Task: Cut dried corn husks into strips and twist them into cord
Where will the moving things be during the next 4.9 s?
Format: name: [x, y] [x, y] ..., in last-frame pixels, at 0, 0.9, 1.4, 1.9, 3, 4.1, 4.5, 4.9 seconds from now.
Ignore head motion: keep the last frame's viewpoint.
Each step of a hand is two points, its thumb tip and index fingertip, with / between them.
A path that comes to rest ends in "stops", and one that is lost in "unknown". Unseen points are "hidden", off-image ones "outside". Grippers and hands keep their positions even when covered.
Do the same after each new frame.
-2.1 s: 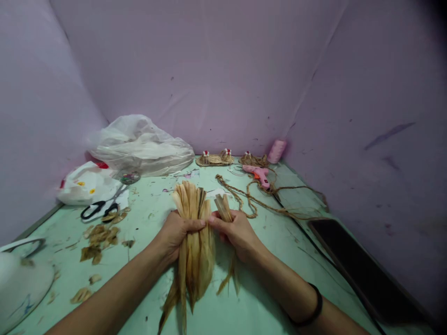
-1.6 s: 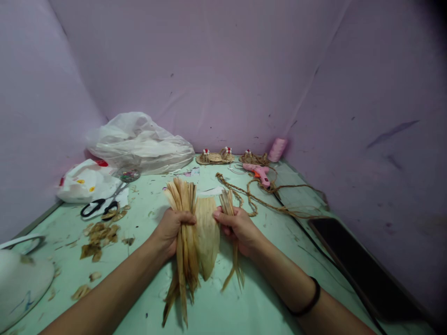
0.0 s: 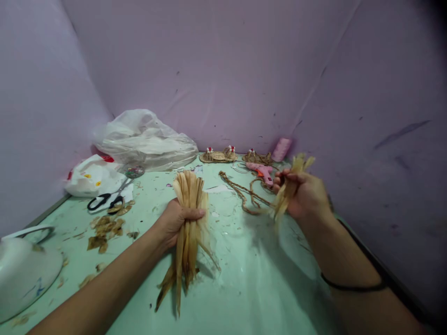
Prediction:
bundle of wide dried corn husks: [187, 229] [191, 234] [191, 230] [183, 223] [195, 238] [193, 237] stops
bunch of thin corn husk strips: [290, 186] [231, 229] [231, 226] hidden [236, 226] stops
left hand: [207, 215]/[202, 204] [213, 217]/[207, 205] [208, 211]/[199, 205] [197, 203]/[189, 197] [214, 221]/[218, 214] [211, 225]/[215, 220] [205, 215]/[202, 210] [216, 220]/[209, 214]
right hand: [278, 177]/[279, 174] [210, 218]/[221, 222] [214, 210]/[223, 214] unknown

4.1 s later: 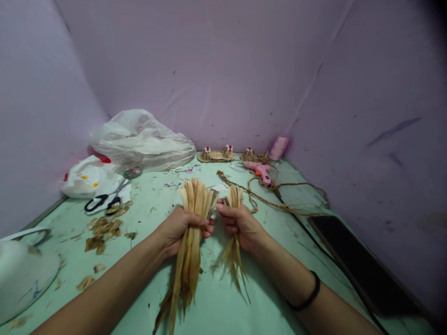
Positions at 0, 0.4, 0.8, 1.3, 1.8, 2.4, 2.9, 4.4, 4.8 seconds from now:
bundle of wide dried corn husks: [191, 236] [188, 233] [189, 236] [189, 235] [186, 234] [179, 232] [190, 235] stops
bunch of thin corn husk strips: [234, 227] [233, 226] [234, 226] [231, 229] [237, 222] [305, 187] [235, 218] [233, 228] [230, 231]
left hand: [209, 224]/[213, 219] [203, 214]/[200, 209] [213, 219]/[207, 213] [212, 223]/[206, 214] [209, 220]/[200, 212] [204, 221]/[197, 211] [211, 222]/[209, 216] [212, 215]/[207, 213] [213, 220]/[209, 210]
right hand: [216, 208]/[221, 208] [218, 207]/[223, 209] [213, 212]/[218, 212] [208, 223]/[216, 218] [223, 211]/[223, 207] [287, 167]/[293, 170] [221, 199]/[225, 203] [212, 211]/[221, 214] [211, 212]/[223, 217]

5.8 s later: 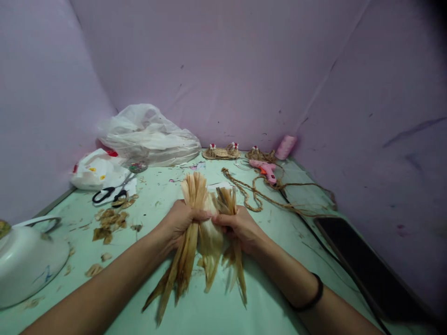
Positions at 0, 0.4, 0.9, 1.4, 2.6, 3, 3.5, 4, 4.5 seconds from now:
bundle of wide dried corn husks: [191, 231] [193, 233] [193, 232] [185, 219] [193, 232] [195, 234] [193, 234] [184, 224] [191, 232]
bunch of thin corn husk strips: [233, 231] [234, 230] [234, 229] [290, 200] [231, 232] [231, 233] [232, 229] [234, 228] [237, 226]
left hand: [213, 218]/[215, 208] [216, 220]/[216, 208] [212, 220]/[210, 210] [204, 211]/[199, 206] [217, 217]/[209, 214] [215, 218]/[209, 216] [218, 221]/[214, 215] [210, 215]/[203, 210] [216, 215]/[211, 215]
right hand: [213, 220]/[223, 223] [215, 219]/[224, 223] [221, 215]/[225, 219] [267, 181]/[272, 178] [210, 220]/[218, 224] [211, 222]/[209, 223] [220, 218]/[223, 221] unknown

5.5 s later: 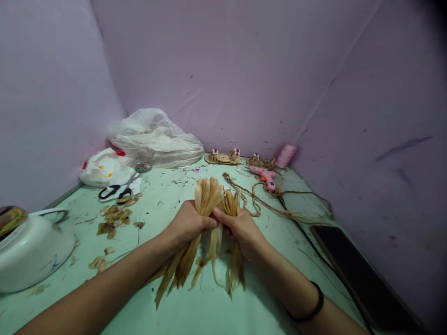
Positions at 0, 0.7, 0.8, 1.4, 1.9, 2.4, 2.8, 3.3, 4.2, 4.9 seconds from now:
bundle of wide dried corn husks: [196, 234] [194, 233] [194, 232] [186, 218] [182, 217] [190, 228] [194, 229] [199, 235] [197, 231] [196, 237]
bunch of thin corn husk strips: [235, 233] [235, 232] [234, 230] [248, 208] [295, 195] [226, 234] [233, 230] [237, 228] [233, 232] [228, 235]
left hand: [217, 226]/[218, 218] [211, 224]/[211, 220] [211, 225]/[210, 222] [204, 209]/[199, 205] [205, 209]/[197, 207] [212, 210]/[214, 216] [213, 215]/[215, 214] [221, 221]/[220, 216] [217, 215]/[218, 209] [217, 222]/[215, 210]
right hand: [212, 209]/[222, 219] [214, 222]/[218, 223] [214, 222]/[216, 223] [239, 199]/[242, 202] [286, 181]/[289, 181] [211, 218]/[213, 220] [224, 211]/[223, 205] [220, 209]/[225, 212] [214, 215]/[220, 218] [215, 222]/[219, 225]

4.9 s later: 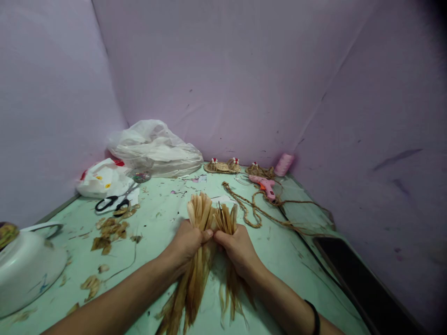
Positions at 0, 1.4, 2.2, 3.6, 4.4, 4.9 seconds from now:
bundle of wide dried corn husks: [196, 251] [186, 233] [198, 240] [186, 230] [197, 241] [195, 235]
bunch of thin corn husk strips: [229, 249] hidden [228, 241] hidden [231, 237] [231, 235]
left hand: [217, 235]/[215, 222] [205, 215]/[198, 215] [214, 229]/[215, 218] [206, 220]/[200, 221] [221, 225]/[216, 221] [217, 221]/[215, 216]

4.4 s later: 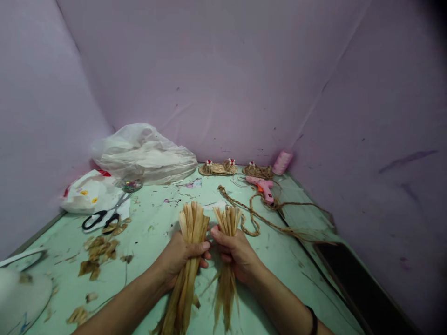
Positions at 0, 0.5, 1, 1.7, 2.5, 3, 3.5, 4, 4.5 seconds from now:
bundle of wide dried corn husks: [190, 262] [187, 257] [185, 259] [181, 261] [182, 263] [180, 259] stops
right hand: [211, 228]/[214, 235] [210, 231]/[218, 235] [214, 228]/[219, 236] [207, 241]/[211, 243] [208, 242]/[212, 243] [211, 240]/[218, 239] [214, 236]/[217, 237] [216, 241]/[219, 239] [222, 237]/[224, 239]

